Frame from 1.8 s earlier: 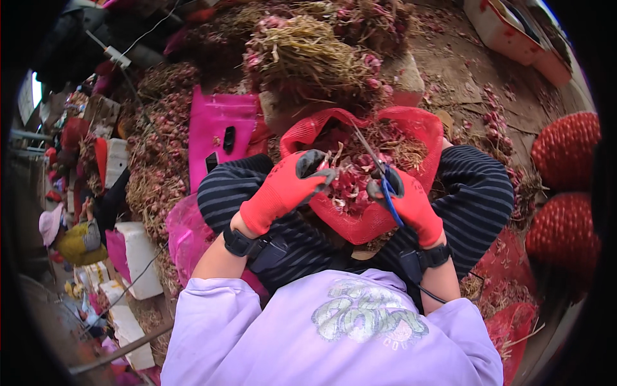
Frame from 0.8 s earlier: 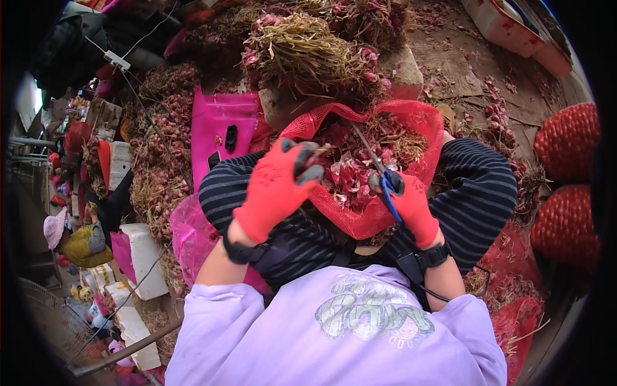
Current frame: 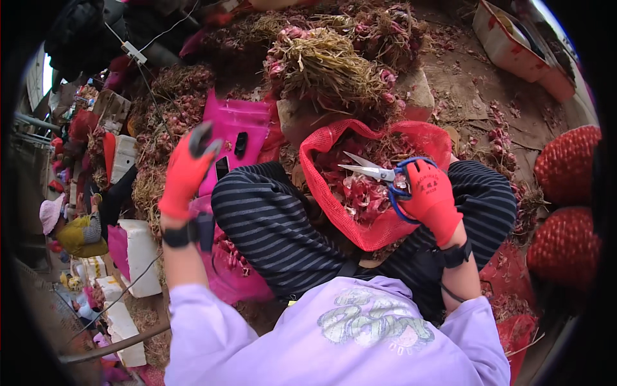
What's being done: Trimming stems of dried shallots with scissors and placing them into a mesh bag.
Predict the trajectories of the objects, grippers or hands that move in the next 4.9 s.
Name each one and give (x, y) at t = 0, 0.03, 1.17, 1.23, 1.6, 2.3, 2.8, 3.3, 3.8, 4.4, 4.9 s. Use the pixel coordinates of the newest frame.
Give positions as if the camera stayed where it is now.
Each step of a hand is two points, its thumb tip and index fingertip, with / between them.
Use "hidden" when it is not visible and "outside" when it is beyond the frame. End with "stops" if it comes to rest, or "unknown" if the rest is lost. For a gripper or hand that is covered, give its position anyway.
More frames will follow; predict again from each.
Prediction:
blue-handled scissors: (388, 175) (388, 171) (308, 86) (308, 84) (317, 103) (350, 132) (422, 156) (411, 157) (410, 159) (458, 158) (437, 93)
small shallot cluster: (276, 69) (276, 69) (269, 71) (268, 72) (263, 76) (283, 89) (396, 178) (388, 175) (377, 162) (355, 150) (359, 141)
small shallot cluster: hidden hidden hidden hidden hidden hidden hidden hidden hidden (442, 153) (417, 89)
left hand: (216, 145)/(210, 125) (228, 131)/(222, 108) (269, 78)/(271, 67) (269, 81)/(272, 70) (260, 78)/(265, 75) (271, 83)/(290, 79) (374, 165)/(391, 162) (376, 171)/(383, 162) (370, 166)/(370, 145) (360, 153)/(358, 140) (353, 140)/(357, 137)
right hand: (398, 192)/(408, 171) (398, 189)/(408, 168) (315, 99)/(307, 98) (312, 97)/(306, 99) (319, 115)/(315, 125) (353, 146)/(353, 162) (411, 170)/(403, 168) (406, 172)/(397, 170) (400, 176)/(396, 172) (445, 160)/(439, 156) (429, 83)/(423, 88)

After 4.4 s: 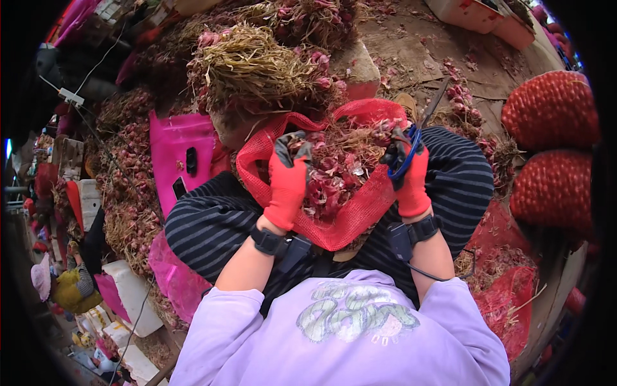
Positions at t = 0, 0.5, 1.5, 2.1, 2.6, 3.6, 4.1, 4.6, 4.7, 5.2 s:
blue-handled scissors: (416, 130) (383, 62) (360, 188) (358, 184) (349, 189) (359, 183) (361, 187) (375, 163) (387, 158) (358, 177)
small shallot cluster: (298, 149) (301, 138) (317, 158) (320, 158) (316, 171) (308, 154) (311, 152) (345, 178) (353, 181) (314, 151)
small shallot cluster: (396, 130) (359, 63) stops
left hand: (305, 148)/(300, 135) (293, 138)/(298, 132) (302, 156)/(314, 147) (303, 155)/(314, 156) (308, 157)/(316, 179) (307, 157)/(310, 147) (304, 156)/(307, 148) (345, 194)/(347, 173) (353, 192)/(353, 173) (309, 152)/(313, 138)
right hand: (402, 136)/(395, 132) (372, 54)/(366, 60) (354, 210)/(364, 193) (355, 207)/(369, 188) (349, 212)/(362, 187) (359, 202)/(374, 185) (360, 207)/(368, 190) (358, 178)/(358, 170) (364, 176)/(362, 172) (354, 198)/(367, 177)

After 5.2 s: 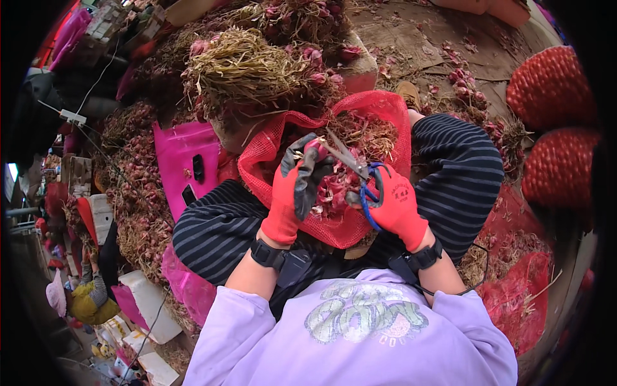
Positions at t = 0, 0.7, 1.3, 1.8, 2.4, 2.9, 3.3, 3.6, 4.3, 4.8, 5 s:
blue-handled scissors: (362, 172) (367, 173) (365, 173) (370, 153) (395, 155) (394, 149) (433, 99) (419, 118) (378, 142) (367, 154) (376, 145)
small shallot cluster: (314, 150) (316, 148) (318, 150) (343, 175) (181, 236) hidden hidden hidden hidden hidden hidden
small shallot cluster: (350, 52) (350, 52) (350, 52) (350, 52) (350, 52) (350, 52) (350, 52) (343, 45) (345, 165) (340, 174) (343, 170)
left hand: (309, 152)/(313, 137) (313, 153)/(315, 134) (305, 150)/(316, 141) (334, 158)/(348, 171) (186, 243)/(179, 231) (188, 268)/(187, 270) (344, 82)/(342, 62) (350, 68)/(345, 42) (351, 178)/(340, 152) (323, 154)/(336, 154) (330, 158)/(343, 150)
right hand: (360, 194)/(372, 171) (361, 193)/(371, 177) (361, 188)/(374, 182) (359, 175)/(354, 165) (381, 163)/(370, 162) (386, 162)/(370, 160) (422, 105)/(399, 106) (404, 129)/(397, 125) (357, 159)/(354, 154) (344, 171)/(346, 166) (351, 165)/(350, 159)

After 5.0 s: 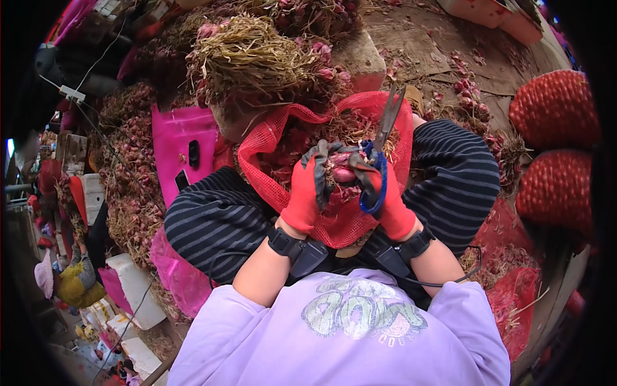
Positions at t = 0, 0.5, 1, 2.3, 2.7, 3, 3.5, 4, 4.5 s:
blue-handled scissors: (378, 147) (388, 151) (397, 144) (410, 142) (411, 142) (410, 140) (405, 143) (387, 160) (402, 138)
small shallot cluster: (342, 169) (343, 168) (350, 170) (359, 176) (358, 175) (357, 171) (357, 164) (344, 165) (357, 170)
left hand: (331, 155)/(344, 148) (331, 153)/(337, 142) (324, 168)/(336, 156) (346, 172)/(354, 161) (340, 174)/(351, 164) (345, 175)/(348, 155) (329, 165)/(326, 147) (330, 162)/(346, 162) (342, 182)/(352, 184)
right hand: (351, 164)/(350, 158) (355, 168)/(356, 161) (366, 162)/(360, 161) (376, 163)/(368, 158) (375, 171)/(369, 159) (375, 163)/(368, 154) (371, 160)/(373, 152) (352, 181)/(359, 165) (385, 162)/(375, 160)

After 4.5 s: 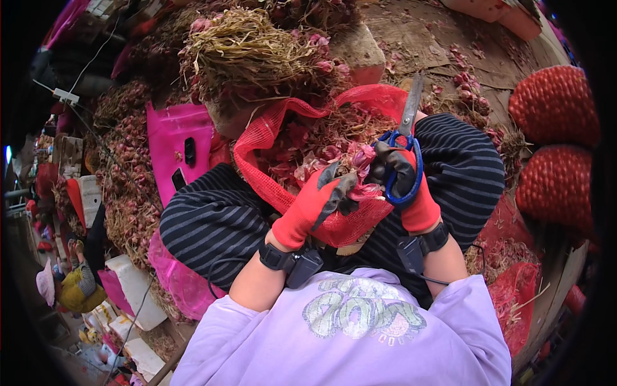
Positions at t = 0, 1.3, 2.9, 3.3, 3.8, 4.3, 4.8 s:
blue-handled scissors: (404, 133) (383, 137) (376, 173) (364, 185) (363, 185) (366, 178) (366, 180)
small shallot cluster: (359, 166) (360, 173) (320, 154) (320, 154) (317, 149) (320, 154) (317, 149)
left hand: (343, 179)/(353, 181) (344, 186)/(354, 176) (318, 161)/(312, 139) (328, 164)/(315, 141) (319, 154)/(314, 130) (328, 163)/(322, 137) (315, 153)/(308, 129)
right hand: (387, 157)/(377, 155) (367, 159)/(358, 148) (369, 191)/(379, 181) (357, 200)/(364, 197) (358, 200)/(364, 199) (359, 194)/(374, 188) (362, 199)/(368, 184)

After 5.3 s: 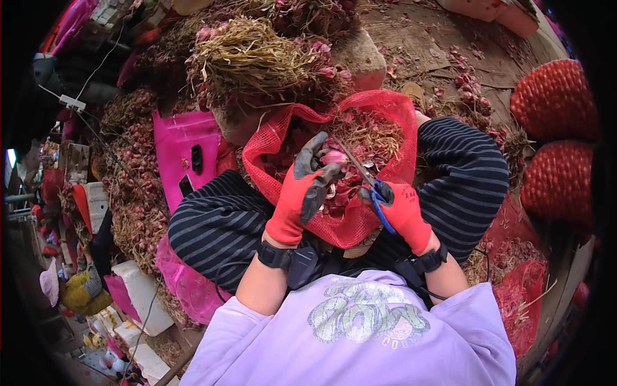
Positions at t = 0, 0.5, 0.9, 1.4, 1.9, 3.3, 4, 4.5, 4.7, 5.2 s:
blue-handled scissors: (371, 183) (379, 156) (383, 157) (358, 175) (359, 174) (373, 159) (366, 154) (368, 158) (370, 156) (375, 155)
small shallot cluster: (332, 158) (341, 170) (325, 154) (308, 149) (308, 147) (340, 168) (222, 214) (218, 266) hidden hidden
left hand: (333, 166)/(322, 136) (348, 178)/(342, 142) (332, 167)/(318, 131) (321, 162)/(297, 125) (322, 160)/(294, 124) (324, 157)/(343, 167) (200, 223)/(216, 197) (205, 259)/(214, 254) (205, 209)/(210, 202) (239, 179)/(240, 176)
right hand: (365, 197)/(376, 195) (357, 169)/(359, 165) (368, 167)/(371, 162) (353, 191)/(365, 178) (357, 189)/(366, 179) (356, 176)/(357, 163) (365, 175)/(372, 158) (368, 174)/(376, 154) (370, 173)/(383, 156) (373, 173)/(386, 156)

